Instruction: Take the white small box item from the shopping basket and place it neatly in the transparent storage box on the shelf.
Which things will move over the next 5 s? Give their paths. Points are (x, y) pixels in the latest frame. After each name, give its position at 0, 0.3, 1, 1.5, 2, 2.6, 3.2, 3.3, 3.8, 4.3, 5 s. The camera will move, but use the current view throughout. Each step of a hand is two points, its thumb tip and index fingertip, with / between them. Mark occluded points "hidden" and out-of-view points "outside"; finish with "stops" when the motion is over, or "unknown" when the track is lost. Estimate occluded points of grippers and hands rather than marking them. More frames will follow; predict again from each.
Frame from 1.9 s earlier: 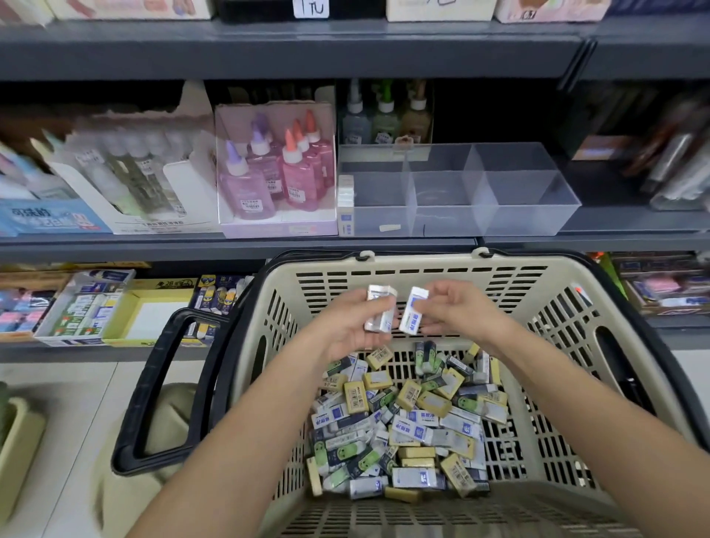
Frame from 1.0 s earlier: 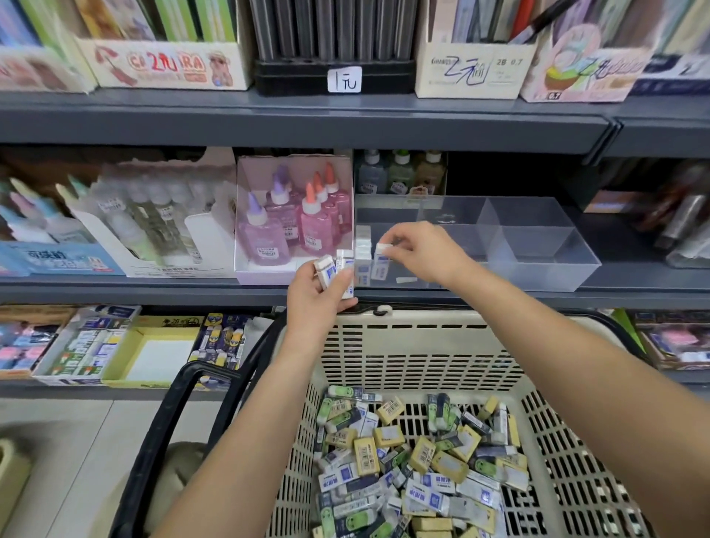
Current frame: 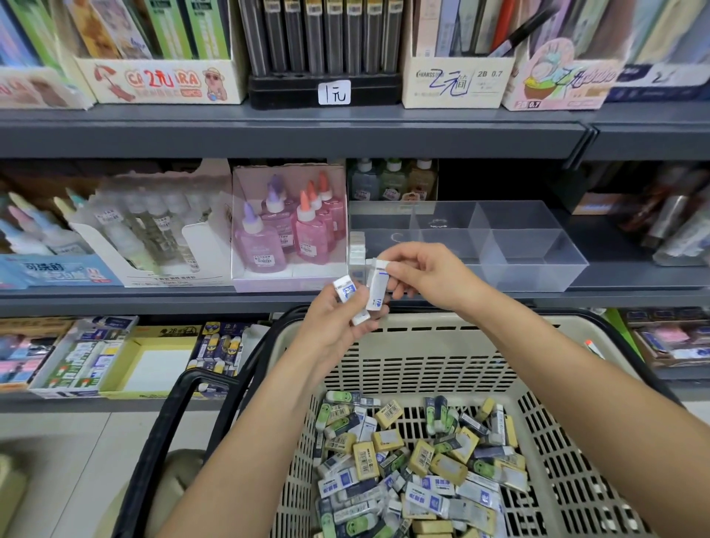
small white eraser with blue label: (377, 286) (376, 287) (375, 253) hidden hidden (374, 253) stops
small white eraser with blue label: (349, 296) (343, 291) (336, 273) (344, 281) (375, 257) (357, 239) stops
left hand: (370, 289)/(371, 283) (378, 298)/(358, 286) (337, 276)/(334, 270) (354, 279)/(355, 264) (345, 284)/(345, 267) (346, 282)/(346, 259) (351, 396)/(357, 397) (345, 412)/(347, 403) (348, 430)/(348, 411) (372, 438)/(365, 423) (364, 412)/(361, 403)
right hand: (390, 266)/(375, 267) (383, 266)/(380, 273) (381, 248)/(375, 246) (347, 256)/(363, 266) (389, 248)/(383, 241) (384, 249)/(369, 247) (412, 418)/(397, 410) (400, 426)/(384, 415) (384, 423)/(353, 404) (388, 442)/(387, 418) (388, 451)/(404, 437)

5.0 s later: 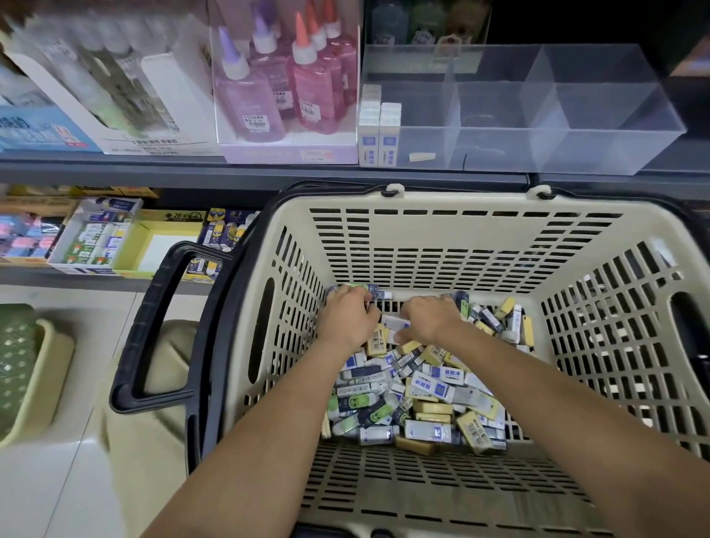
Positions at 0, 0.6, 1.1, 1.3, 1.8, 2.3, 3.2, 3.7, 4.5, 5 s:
small white eraser with blue label: hidden hidden (448, 374) (448, 374) (430, 380) (422, 360) (477, 278) (442, 173) (392, 107) (390, 105)
small white eraser with blue label: hidden hidden hidden (403, 326) (403, 339) (404, 345) (436, 270) (389, 165) (355, 147) (363, 142)
small white eraser with blue label: hidden hidden hidden hidden hidden hidden (429, 258) (373, 149) (340, 140) (347, 144)
small white eraser with blue label: (395, 323) (390, 330) (410, 317) (402, 305) (401, 316) (410, 319) (415, 241) (364, 145) (330, 131) (338, 137)
left hand: (371, 303)/(369, 295) (379, 344)/(386, 323) (409, 342)/(407, 337) (410, 325)/(413, 322) (406, 341)/(415, 337) (421, 337)/(417, 337) (444, 265)/(449, 253) (394, 153)/(397, 145) (352, 139)/(353, 128) (366, 140)/(368, 128)
right hand: (392, 340)/(410, 329) (395, 342)/(403, 338) (408, 324)/(418, 323) (451, 373)/(455, 360) (438, 389)/(435, 360) (424, 379)/(429, 355) (470, 274)/(469, 261) (458, 159)/(451, 157) (402, 87)/(392, 98) (370, 125)/(373, 133)

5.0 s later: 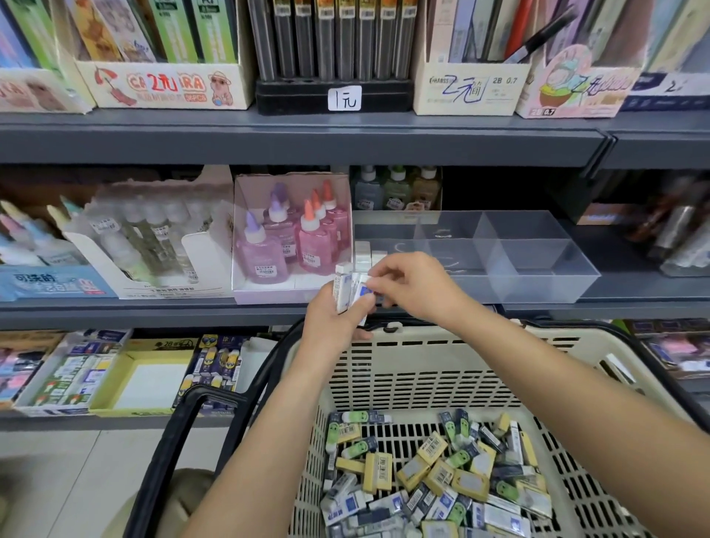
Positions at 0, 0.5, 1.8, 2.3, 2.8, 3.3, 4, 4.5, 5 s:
small white eraser with blue label: (363, 293) (391, 243) (378, 249) (378, 249) hidden hidden hidden hidden hidden
small white eraser with blue label: (348, 292) (340, 287) (370, 294) (389, 228) (381, 242) stops
small white eraser with blue label: (341, 287) (321, 278) (343, 286) (322, 276) (323, 276) (328, 276) (334, 280) (389, 266) (395, 285)
left hand: (364, 289)/(365, 279) (336, 284)/(341, 273) (358, 288)/(365, 282) (333, 273)/(340, 272) (336, 274)/(343, 274) (338, 273)/(347, 277) (329, 277)/(355, 276) (362, 288)/(365, 272) (361, 287)/(352, 269)
right hand: (368, 278)/(370, 284) (406, 229)/(408, 228) (376, 277)/(368, 273) (397, 221)/(389, 217) (389, 232)/(376, 228) (395, 245)/(386, 241) (378, 242)/(385, 253) (398, 254)/(397, 256) (404, 262)/(395, 274)

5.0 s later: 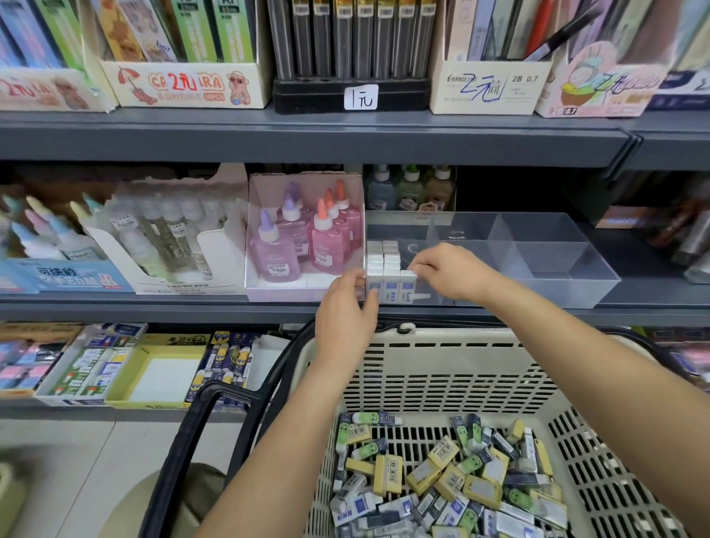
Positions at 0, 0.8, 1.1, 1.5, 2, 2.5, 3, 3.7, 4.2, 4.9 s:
small white eraser with blue label: hidden hidden hidden hidden hidden hidden hidden hidden outside (444, 431)
small white eraser with blue label: hidden (448, 513) (448, 513) (449, 510) (455, 505) (458, 509) (441, 490) (394, 465) (387, 465) (423, 428)
small white eraser with blue label: hidden hidden hidden hidden hidden hidden (427, 495) (386, 451) (379, 453) (413, 445)
left hand: (373, 287)/(363, 269) (425, 424)/(422, 437) (398, 472)/(394, 489) (390, 482)/(400, 483) (397, 505)/(396, 492) (393, 509)/(397, 497) (437, 477)/(434, 473) (410, 454)/(405, 446) (406, 453)/(391, 438) (443, 440)/(442, 427)
right hand: (416, 263)/(407, 275) (459, 482)/(453, 482) (460, 483)/(437, 482) (457, 508)/(443, 494) (465, 495)/(450, 483) (472, 503)/(456, 491) (448, 475)/(442, 463) (449, 494)/(428, 472) outside/(410, 527) (450, 420)/(442, 411)

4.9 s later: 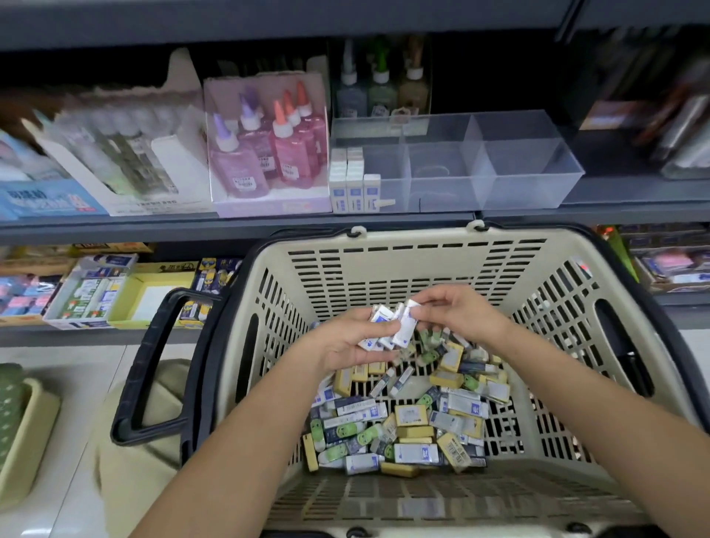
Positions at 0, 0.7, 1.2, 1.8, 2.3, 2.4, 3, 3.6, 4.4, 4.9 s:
small white eraser with blue label: (406, 324) (404, 254) (391, 161) (372, 176) stops
small white eraser with blue label: (384, 318) (389, 246) (342, 197) (332, 194) (353, 196) (358, 180) (375, 163) (374, 166) stops
small white eraser with blue label: (377, 335) (371, 240) (325, 199) (311, 196) (329, 198) (327, 201) (325, 202) (354, 186) (372, 157) (372, 163)
small white eraser with blue label: (369, 343) (374, 231) (319, 195) (307, 195) (331, 187) (329, 189) (324, 188) (338, 198) (330, 185) (336, 174)
left hand: (403, 329)/(405, 320) (408, 257)/(407, 240) (347, 193)/(346, 187) (333, 193)/(333, 186) (355, 189)/(352, 183) (354, 187)/(352, 181) (339, 193)/(332, 190) (348, 178)/(360, 178) (330, 185)/(333, 174) (339, 178)/(343, 160)
right hand: (410, 313)/(405, 307) (409, 234)/(405, 236) (398, 139)/(399, 138) (378, 161)/(365, 168) (353, 171)/(352, 173) (369, 172)/(358, 164) (381, 154)/(371, 155) (357, 167)/(355, 174) (375, 151)/(373, 151) (383, 135)/(376, 141)

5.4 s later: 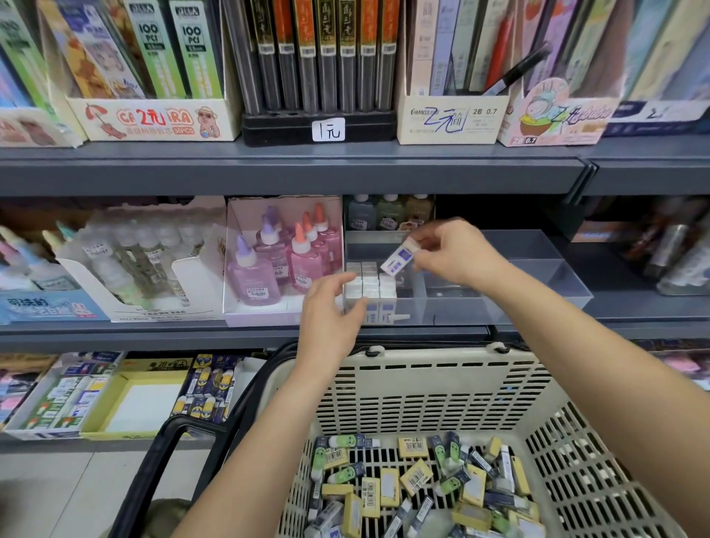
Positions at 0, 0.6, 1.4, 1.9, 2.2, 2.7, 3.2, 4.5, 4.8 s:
small white eraser with blue label: (401, 256) (385, 272) stops
small white eraser with blue label: hidden hidden hidden outside outside outside (482, 537) (456, 484) (458, 467)
left hand: (363, 296)/(357, 269) (356, 308)/(351, 282) (350, 307)/(348, 283) (429, 429)/(431, 424) (429, 492)/(420, 489) (423, 521)/(413, 519) outside (425, 455)/(440, 467) (444, 478)/(453, 472)
right hand: (413, 256)/(401, 246) (393, 266)/(381, 267) (398, 265)/(397, 268) (487, 465)/(493, 477) outside/(497, 532) outside/(500, 530) outside/(479, 525) (446, 483)/(447, 487) (450, 472)/(439, 461)

